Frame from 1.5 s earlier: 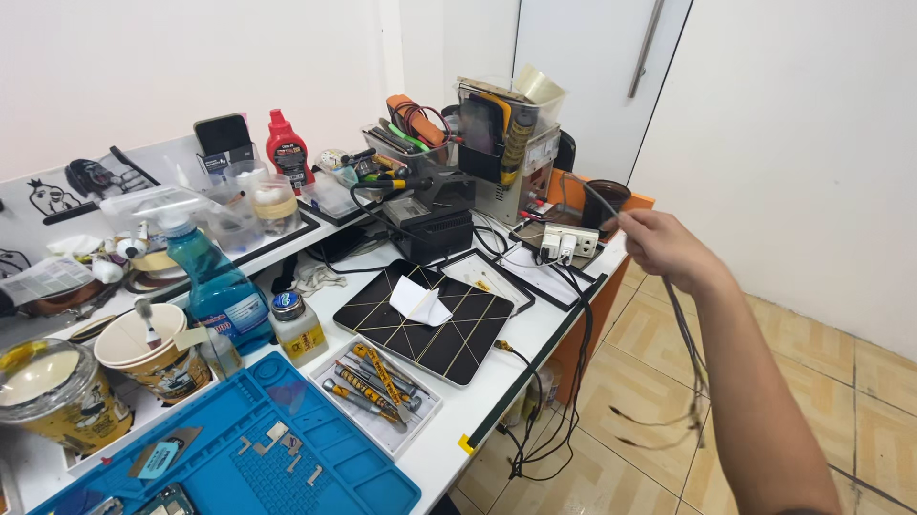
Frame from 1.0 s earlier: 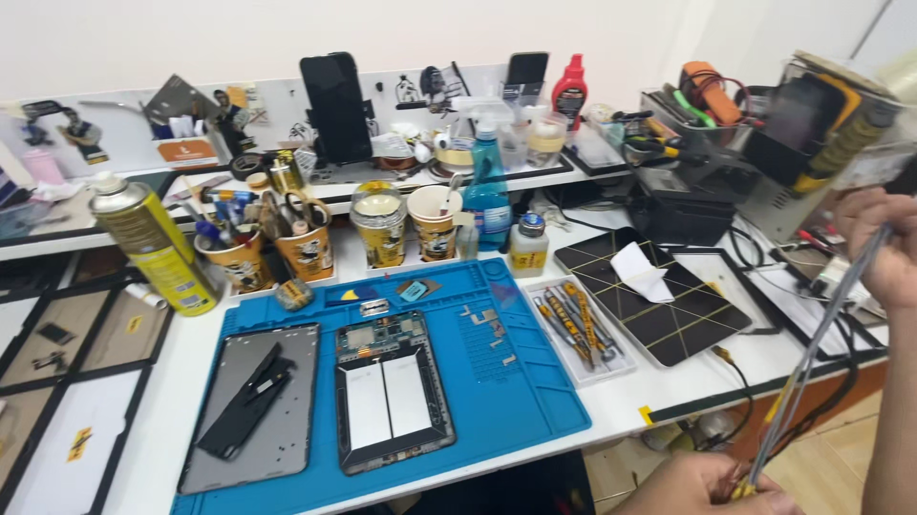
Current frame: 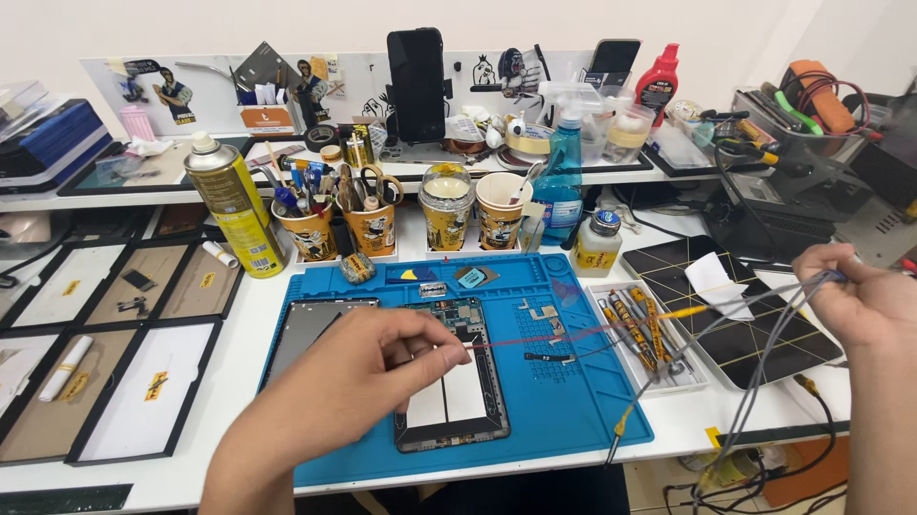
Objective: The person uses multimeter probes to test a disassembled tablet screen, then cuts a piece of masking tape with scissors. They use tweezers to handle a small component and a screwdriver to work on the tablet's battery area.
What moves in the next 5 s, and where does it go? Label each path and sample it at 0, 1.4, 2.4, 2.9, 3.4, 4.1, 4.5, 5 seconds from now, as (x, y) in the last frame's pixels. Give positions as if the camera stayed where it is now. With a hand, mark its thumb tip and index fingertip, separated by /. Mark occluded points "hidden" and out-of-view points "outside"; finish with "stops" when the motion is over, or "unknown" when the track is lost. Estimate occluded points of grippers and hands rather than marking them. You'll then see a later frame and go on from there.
grey test lead bundle with red and black clips: (752, 300) (718, 209) (667, 283) (645, 316) (619, 318) (588, 307) (587, 318) (585, 319)
left hand: (466, 359)/(470, 380) (521, 250)/(523, 248) (473, 271)/(483, 272) (493, 280)/(495, 282) (479, 288)/(474, 281) (465, 278)/(475, 264) (459, 282)/(466, 277) (471, 286)/(470, 276)
right hand: (840, 265)/(841, 256) (825, 178)/(816, 165) (731, 253)/(714, 277) (683, 244)/(681, 278) (510, 274)/(486, 259) (490, 255)/(480, 270) (478, 281)/(464, 289) (489, 240)/(475, 250)

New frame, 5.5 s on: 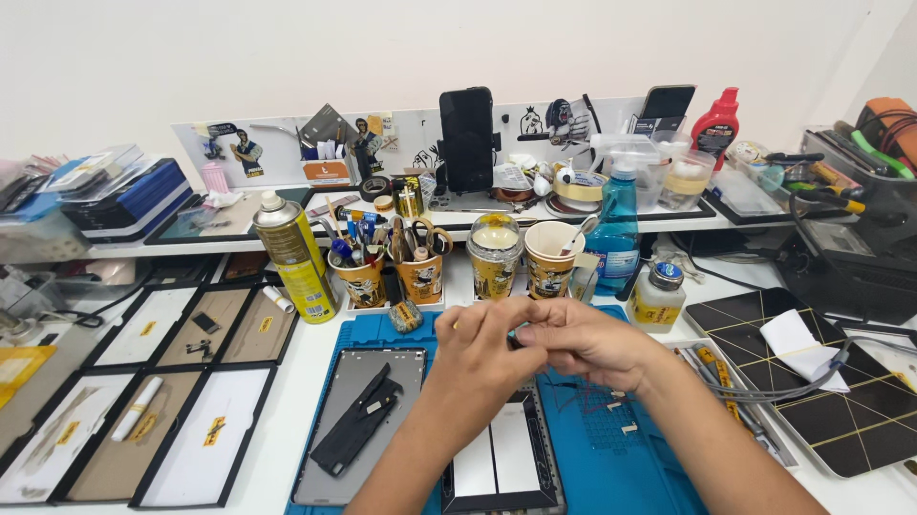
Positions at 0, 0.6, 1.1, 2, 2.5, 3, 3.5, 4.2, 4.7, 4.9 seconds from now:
grey test lead bundle with red and black clips: (716, 392) (703, 388) (711, 390) (696, 383) (653, 354) (631, 331) (591, 295) (579, 303) (663, 352) (658, 359)
silver tablet battery with black border: (493, 452) (488, 443) (492, 430) (487, 276) (434, 257) (435, 270) (433, 274) (431, 278) (424, 269) (416, 281)
left hand: (534, 353)/(526, 371) (511, 446)/(429, 423) (498, 433)/(444, 390) (362, 263)/(474, 255) (472, 284)/(475, 262) (470, 298)/(492, 297) (470, 305)/(470, 281) (472, 311)/(470, 284) (471, 301)/(471, 269) (463, 312)/(463, 279)
right hand: (520, 339)/(493, 331) (501, 346)/(492, 352) (508, 319)/(497, 340) (546, 283)/(589, 290) (581, 280)/(565, 298) (547, 319)/(518, 299) (542, 344)/(526, 321) (530, 343)/(516, 321) (523, 327)/(514, 314) (514, 329)/(504, 310)

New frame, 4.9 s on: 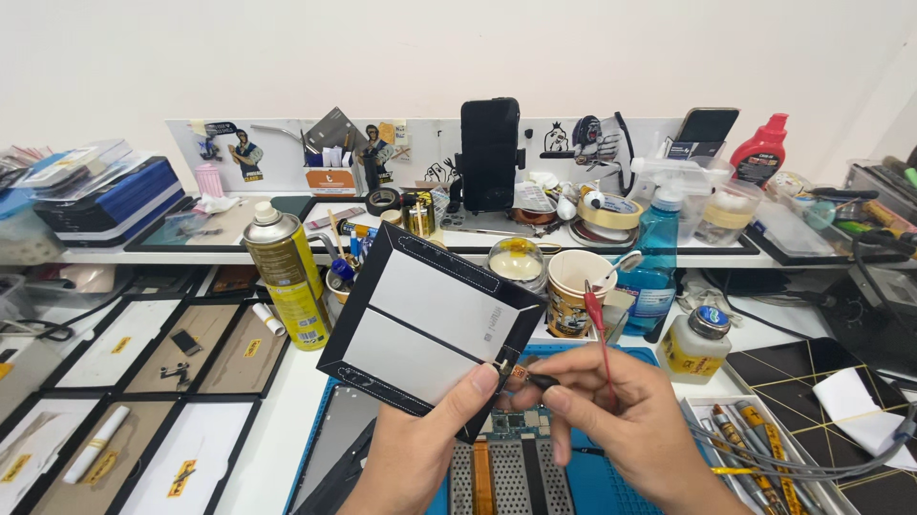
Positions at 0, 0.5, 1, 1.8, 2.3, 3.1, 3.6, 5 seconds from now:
grey test lead bundle with red and black clips: (745, 461) (697, 440) (712, 441) (730, 429) (729, 420) (726, 420) (717, 415) (712, 428)
silver tablet battery with black border: (431, 330) (392, 312) (399, 320) (432, 346) (433, 341) (434, 347) stops
left hand: (488, 374)/(486, 327) (448, 346)/(446, 303) (458, 353)/(441, 316) (494, 388)/(497, 362) (498, 393)/(503, 366) (502, 395)/(516, 378) (502, 400)/(513, 380) (499, 396)/(500, 370)
right hand: (550, 398)/(536, 370) (516, 405)/(476, 442) (534, 397)/(514, 394) (556, 421)/(542, 392) (560, 418)/(546, 387) (556, 413)/(542, 385) (554, 413)/(541, 382) (549, 409)/(534, 387)

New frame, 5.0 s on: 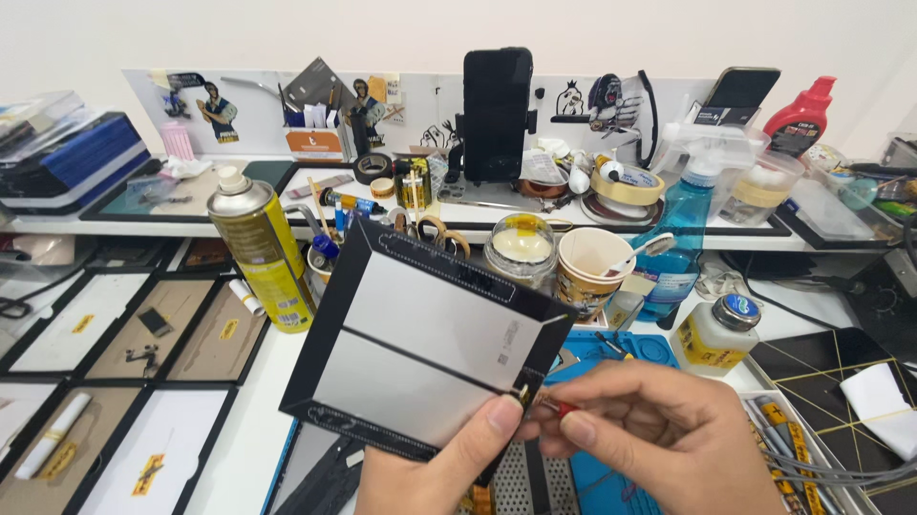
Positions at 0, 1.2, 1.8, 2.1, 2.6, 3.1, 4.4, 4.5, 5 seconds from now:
grey test lead bundle with red and black clips: (788, 469) hidden (826, 470) (817, 472) (816, 472) (812, 474) (826, 504) (826, 510) outside
silver tablet battery with black border: (427, 349) (416, 319) (432, 331) (431, 333) (437, 333) (436, 335) (422, 317) stops
left hand: (512, 409)/(512, 373) (496, 377)/(504, 344) (513, 400)/(497, 341) (511, 400)/(498, 339) (517, 403)/(509, 345) (519, 401)/(523, 353) (499, 374)/(510, 341) (496, 371)/(502, 331) (502, 373)/(499, 325)

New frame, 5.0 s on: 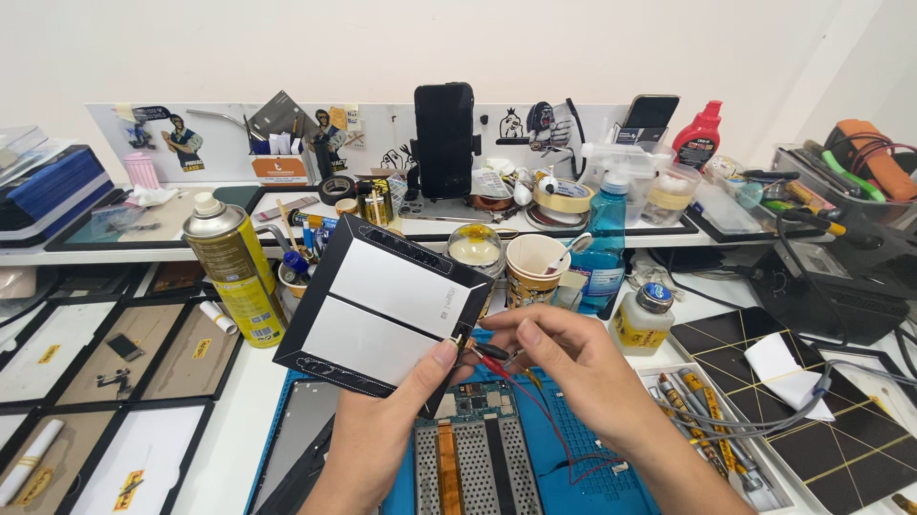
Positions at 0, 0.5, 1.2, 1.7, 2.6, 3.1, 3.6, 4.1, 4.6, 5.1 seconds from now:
grey test lead bundle with red and black clips: (702, 425) (698, 421) (691, 417) (654, 383) (637, 368) (632, 370) (634, 375) (639, 376) (641, 375) (660, 396)
silver tablet battery with black border: (384, 315) (385, 314) (392, 319) (397, 330) (402, 338) (398, 334) (399, 337) (397, 334) (399, 333) (382, 315)
left hand: (450, 351)/(448, 317) (452, 353)/(450, 316) (458, 363)/(464, 335) (466, 383)/(467, 356) (474, 392)/(464, 351) (463, 385)/(463, 346) (468, 391)/(454, 348) (467, 387)/(463, 347) (470, 387)/(466, 349) (454, 360)/(456, 332)
right hand: (519, 330)/(483, 330) (515, 334)/(486, 331) (504, 366)/(498, 372) (512, 375)/(503, 373) (520, 385)/(506, 373) (513, 381)/(501, 375) (516, 380)/(504, 368) (519, 381)/(508, 365) (520, 378)/(508, 365) (535, 326)/(517, 312)

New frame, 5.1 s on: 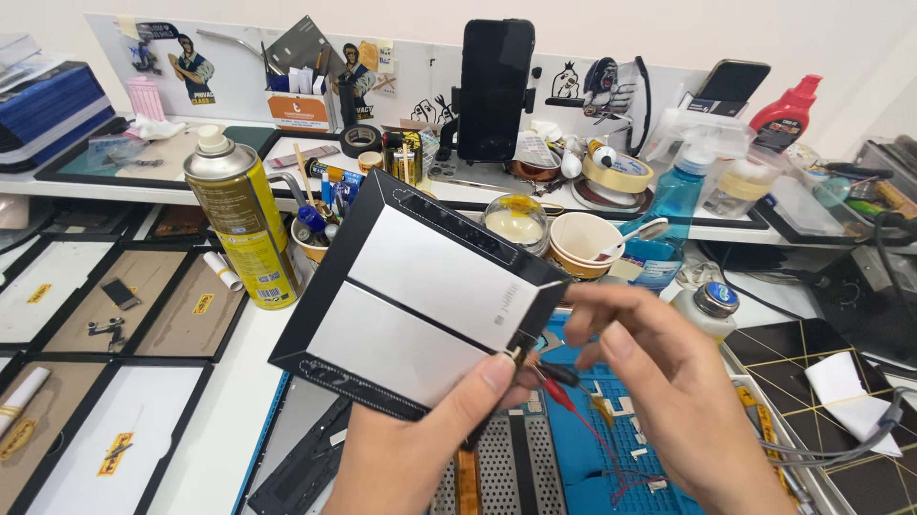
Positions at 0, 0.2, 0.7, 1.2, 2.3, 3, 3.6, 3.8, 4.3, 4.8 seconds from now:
grey test lead bundle with red and black clips: (781, 455) (857, 487) (859, 502) (861, 514) outside outside outside outside outside outside
silver tablet battery with black border: (418, 305) (423, 292) (402, 370) (382, 445) (390, 499) (389, 502) (382, 495) (388, 506) (389, 501) outside
left hand: (507, 373)/(507, 333) (500, 348)/(485, 306) unknown
right hand: (610, 339)/(581, 315) (645, 330)/(642, 318) unknown

